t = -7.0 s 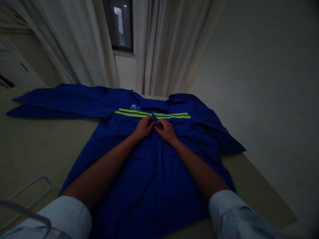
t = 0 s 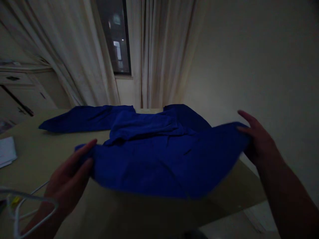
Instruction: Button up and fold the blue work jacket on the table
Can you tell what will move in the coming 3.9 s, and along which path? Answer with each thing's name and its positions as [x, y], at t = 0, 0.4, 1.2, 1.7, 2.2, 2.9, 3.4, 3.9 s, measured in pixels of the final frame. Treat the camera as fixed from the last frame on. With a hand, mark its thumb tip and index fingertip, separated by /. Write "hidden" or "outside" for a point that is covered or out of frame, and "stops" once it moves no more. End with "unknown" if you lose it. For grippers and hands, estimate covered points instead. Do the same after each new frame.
blue work jacket with reflective stripes: [157, 158] [147, 130] [133, 167] [198, 160] [199, 140] [199, 125] stops
blue work jacket with reflective stripes: [85, 118] [85, 118] [85, 118] [85, 118] [85, 118] [114, 131] [143, 148] [141, 168]
right hand: [234, 127]/[237, 112] [184, 119]/[191, 114] [184, 153]/[184, 146] [222, 116]/[220, 109] unknown

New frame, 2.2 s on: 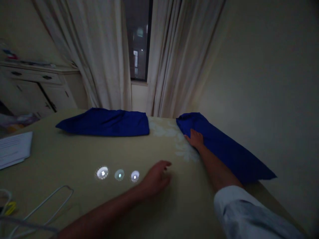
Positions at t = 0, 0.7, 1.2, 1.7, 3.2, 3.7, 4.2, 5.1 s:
blue work jacket with reflective stripes: [222, 165] [220, 143] stops
blue work jacket with reflective stripes: [107, 123] [128, 143] [156, 165] [150, 189] [145, 178] [149, 175] [148, 169] [153, 173]
left hand: [171, 175]/[172, 164] [162, 145]/[160, 143] [115, 140]/[117, 140] [131, 148]/[127, 139] unknown

